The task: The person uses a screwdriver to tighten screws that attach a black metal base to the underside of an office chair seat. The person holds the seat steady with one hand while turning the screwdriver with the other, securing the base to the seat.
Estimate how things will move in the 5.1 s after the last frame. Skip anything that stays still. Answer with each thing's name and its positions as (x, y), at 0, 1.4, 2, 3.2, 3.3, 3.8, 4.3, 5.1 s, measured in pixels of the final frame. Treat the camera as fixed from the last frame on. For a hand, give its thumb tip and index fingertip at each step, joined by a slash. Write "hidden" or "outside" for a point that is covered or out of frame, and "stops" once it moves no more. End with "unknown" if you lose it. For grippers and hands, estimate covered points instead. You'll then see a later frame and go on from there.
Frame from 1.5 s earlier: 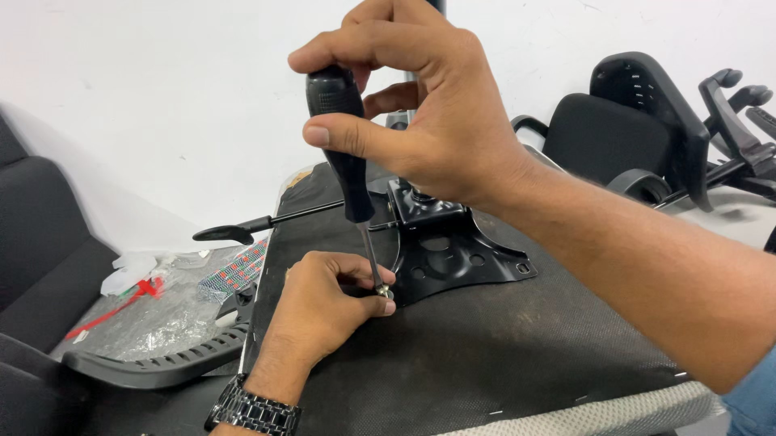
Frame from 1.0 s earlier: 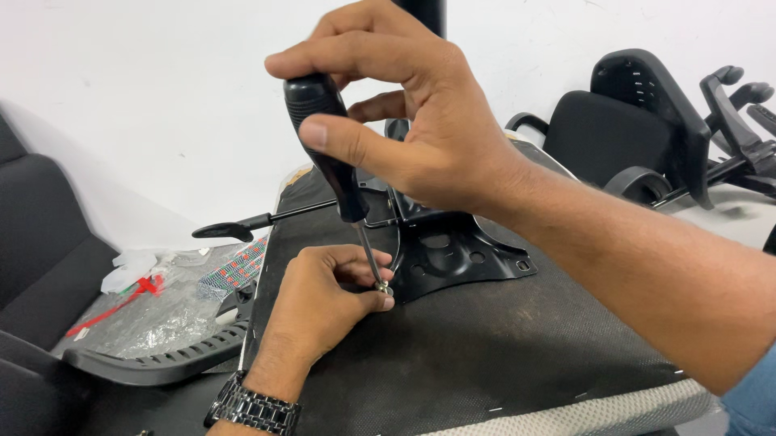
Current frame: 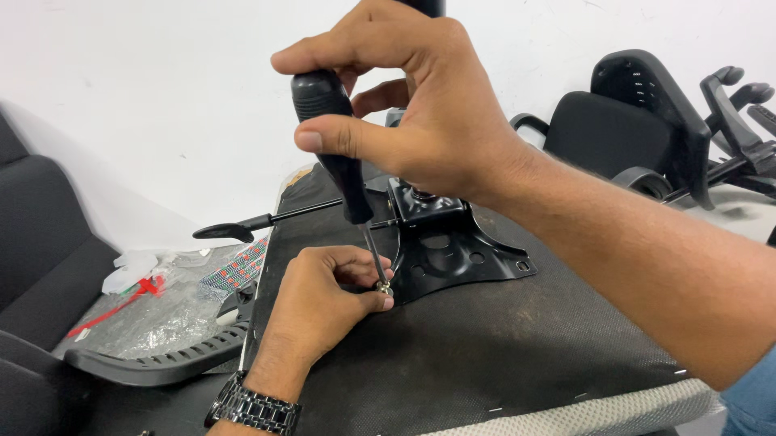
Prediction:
right hand: (315, 141)/(297, 81) (333, 111)/(305, 70) (336, 118)/(316, 75) (332, 140)/(314, 79) (327, 142)/(312, 79) (319, 127)/(287, 68) (323, 129)/(291, 74) (320, 129)/(295, 74)

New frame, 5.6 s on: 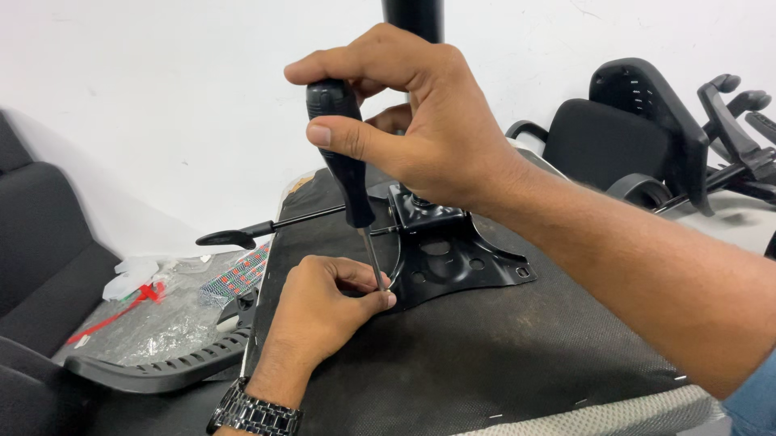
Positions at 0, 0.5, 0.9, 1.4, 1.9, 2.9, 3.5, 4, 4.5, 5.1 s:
right hand: (313, 135)/(293, 79) (320, 146)/(298, 85) (324, 161)/(310, 87) (311, 174)/(292, 87) (331, 141)/(301, 77) (330, 127)/(312, 77) (320, 153)/(297, 85) (320, 183)/(289, 89) (319, 162)/(308, 85) (328, 140)/(298, 76)

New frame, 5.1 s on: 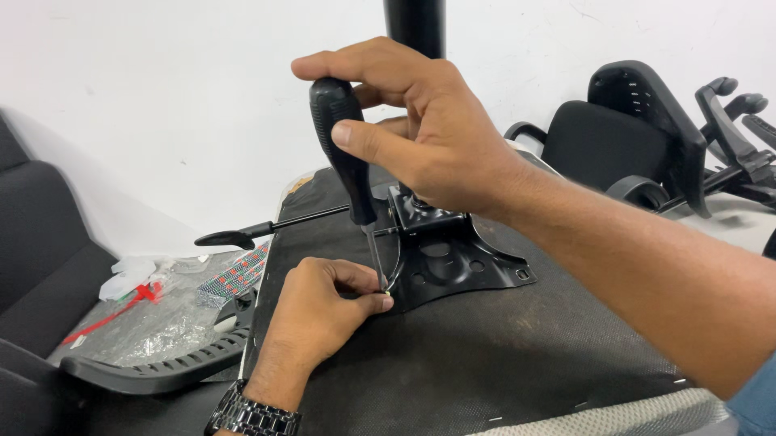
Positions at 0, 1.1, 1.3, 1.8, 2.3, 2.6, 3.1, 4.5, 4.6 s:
black-handled screwdriver: (355, 185) (352, 183) (348, 183) (359, 175) (361, 176) (360, 178) (353, 181) (338, 188) (339, 188)
left hand: (389, 300)/(378, 292) (388, 303)/(380, 292) (386, 302)/(378, 293) (387, 305)/(378, 291) (388, 303)/(379, 295) (389, 304)/(376, 293) (391, 299)/(380, 297) (376, 309)/(365, 300) (376, 307)/(367, 296)
right hand: (331, 142)/(301, 78) (335, 145)/(307, 76) (342, 153)/(296, 77) (348, 139)/(312, 67) (358, 134)/(307, 70) (364, 140)/(305, 83) (349, 145)/(291, 75) (316, 148)/(282, 83) (314, 153)/(281, 86)

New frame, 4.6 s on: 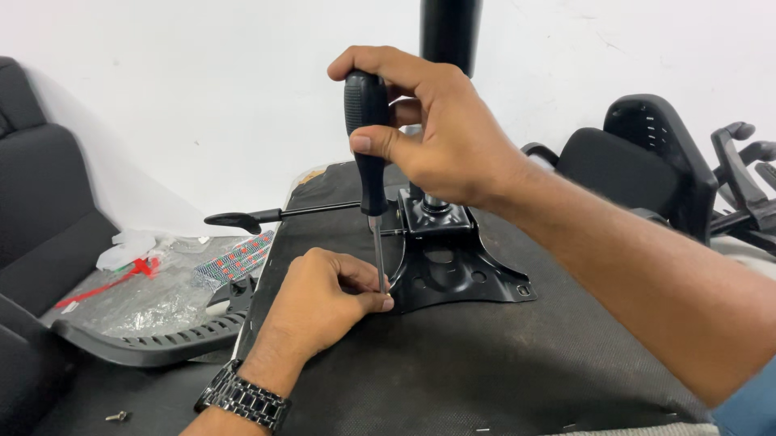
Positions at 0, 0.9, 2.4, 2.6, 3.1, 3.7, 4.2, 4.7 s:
black-handled screwdriver: (371, 180) (358, 191) (354, 200) (366, 199) (361, 195) stops
small silver screw: (386, 296) (386, 299) (391, 311) (390, 311) (389, 307) (386, 305) stops
left hand: (387, 303)/(379, 291) (388, 304)/(380, 293) (395, 326)/(380, 308) (396, 327)/(381, 306) (397, 323)/(385, 303) (391, 318)/(379, 303) (395, 312)/(385, 299) (392, 310)/(378, 305)
right hand: (352, 144)/(331, 76) (325, 170)/(308, 81) (330, 154)/(303, 89) (332, 156)/(324, 85) (332, 159)/(316, 88) (338, 152)/(347, 80) (335, 174)/(321, 88) (328, 165)/(339, 83)

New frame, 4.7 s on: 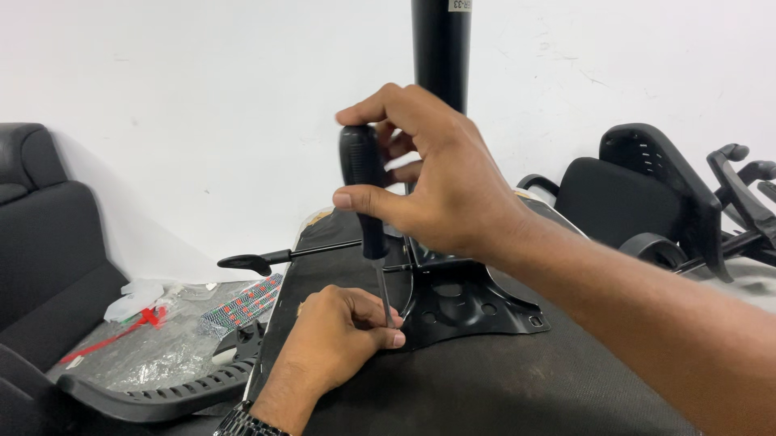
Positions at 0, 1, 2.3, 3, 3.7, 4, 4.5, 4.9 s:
right hand: (335, 200)/(344, 125) (329, 186)/(352, 128) (343, 178)/(338, 127) (323, 203)/(329, 138) (350, 184)/(324, 133) (358, 170)/(348, 121) (367, 158)/(355, 122) (351, 181)/(354, 128)

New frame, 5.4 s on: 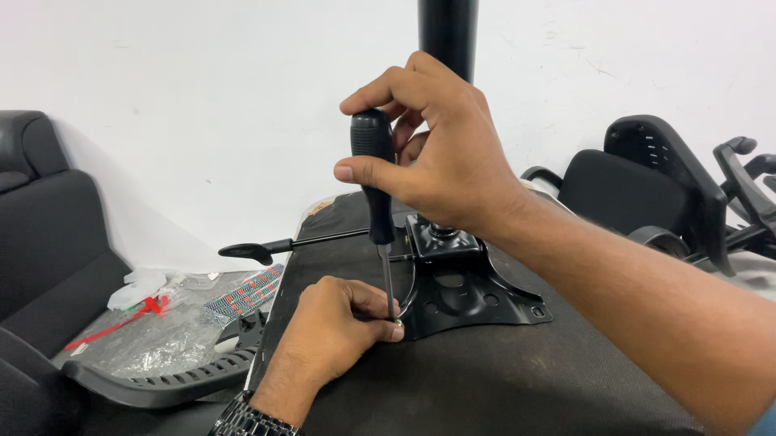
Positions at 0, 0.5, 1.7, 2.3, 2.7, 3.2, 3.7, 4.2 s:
right hand: (339, 175)/(352, 119) (349, 166)/(359, 117) (360, 168)/(338, 118) (364, 161)/(363, 119) (352, 176)/(349, 117) (366, 146)/(350, 103) (363, 150)/(350, 94) (352, 173)/(350, 120)

